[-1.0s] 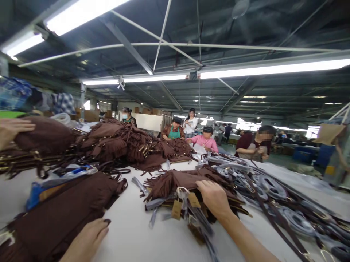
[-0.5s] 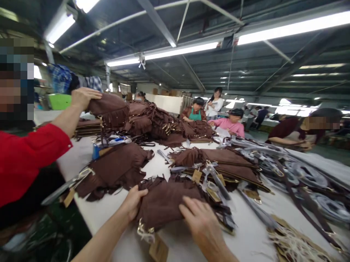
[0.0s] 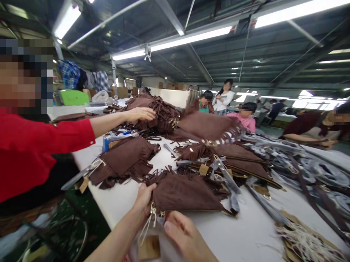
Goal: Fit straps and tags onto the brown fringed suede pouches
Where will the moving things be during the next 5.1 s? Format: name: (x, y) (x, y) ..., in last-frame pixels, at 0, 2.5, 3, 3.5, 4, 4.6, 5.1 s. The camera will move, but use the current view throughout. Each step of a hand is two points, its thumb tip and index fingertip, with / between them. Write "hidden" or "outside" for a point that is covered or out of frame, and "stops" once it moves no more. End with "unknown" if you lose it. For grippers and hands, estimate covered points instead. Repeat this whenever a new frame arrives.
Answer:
brown fringed suede pouch: (185, 193) (166, 191) stops
right hand: (161, 227)/(157, 224) outside outside (334, 248)/(337, 261) (346, 260)/outside (286, 225)/(273, 220) (339, 201)/(340, 198)

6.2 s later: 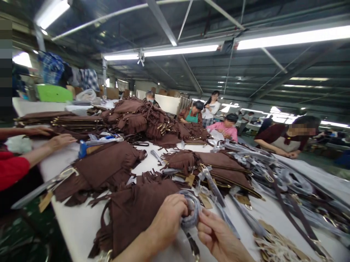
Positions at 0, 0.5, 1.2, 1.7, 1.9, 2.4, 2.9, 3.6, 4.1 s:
coiled strap in plastic wrap: (189, 209) (196, 203) (202, 246) (204, 253) (204, 254) (202, 253) (201, 258) outside outside
left hand: (185, 214)/(192, 220) (193, 211)/(195, 222) (198, 218)/(198, 223) (201, 223)/(200, 228) (202, 223)/(199, 230) (200, 220)/(198, 228) (204, 227)/(199, 226) (189, 223)/(196, 224) (183, 235)/(191, 239)

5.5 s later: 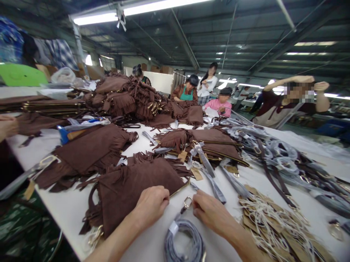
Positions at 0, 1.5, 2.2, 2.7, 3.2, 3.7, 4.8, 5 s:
brown fringed suede pouch: (137, 188) (146, 188) (148, 189) (149, 186) (146, 185) (147, 183) (144, 187) (148, 186)
left hand: (164, 201)/(166, 207) (146, 180)/(147, 187) (123, 197)/(128, 198) (124, 202)/(131, 194) (124, 202)/(141, 187) (129, 210)/(136, 199) (134, 202)/(137, 210) (134, 196)/(141, 199)
right hand: (200, 211)/(195, 212) (182, 196)/(181, 206) (173, 200)/(167, 202) (136, 215)/(140, 218) (132, 208)/(136, 209) (135, 202)/(135, 208) (135, 206)/(139, 216) (141, 199)/(139, 206)

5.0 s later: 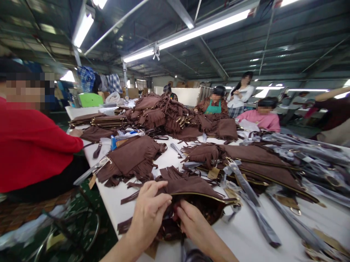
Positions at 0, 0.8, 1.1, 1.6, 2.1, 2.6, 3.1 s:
brown fringed suede pouch: (183, 195) (178, 189) stops
left hand: (171, 202)/(177, 207) (194, 216)/(194, 227) (196, 219)/(194, 233) (190, 216)/(188, 224) (182, 209)/(180, 214) (184, 206)/(184, 211) (185, 205)/(185, 212)
right hand: (175, 207)/(173, 214) (203, 188)/(198, 192) (193, 191)/(186, 198) (191, 199)/(184, 201) (189, 204)/(188, 205) (187, 203)/(188, 209) (187, 202)/(188, 209)

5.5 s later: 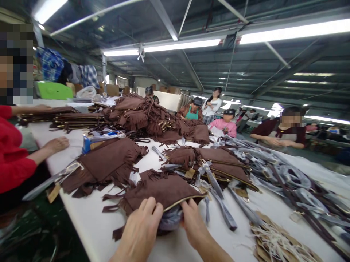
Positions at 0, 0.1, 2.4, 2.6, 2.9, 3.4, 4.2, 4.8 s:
brown fringed suede pouch: (160, 194) (159, 194) (132, 145) (122, 148) (117, 146) stops
brown fringed suede pouch: (208, 156) (208, 156) (208, 156) (208, 156) (208, 156) (209, 157) (197, 194) (169, 187)
left hand: (150, 216)/(158, 214) (151, 218)/(161, 213) (129, 125)/(128, 127) (129, 139)/(130, 135) (146, 179)/(151, 177) (162, 183)/(170, 168) (170, 224)/(179, 216) (139, 219)/(144, 219)

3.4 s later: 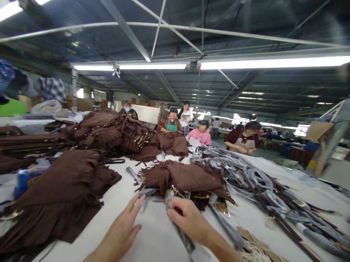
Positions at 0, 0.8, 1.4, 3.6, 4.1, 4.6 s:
brown fringed suede pouch: (185, 177) (176, 228) (141, 229) (134, 228) stops
left hand: (132, 223)/(144, 198) outside outside outside outside outside
right hand: (172, 213)/(176, 220) outside outside outside unknown

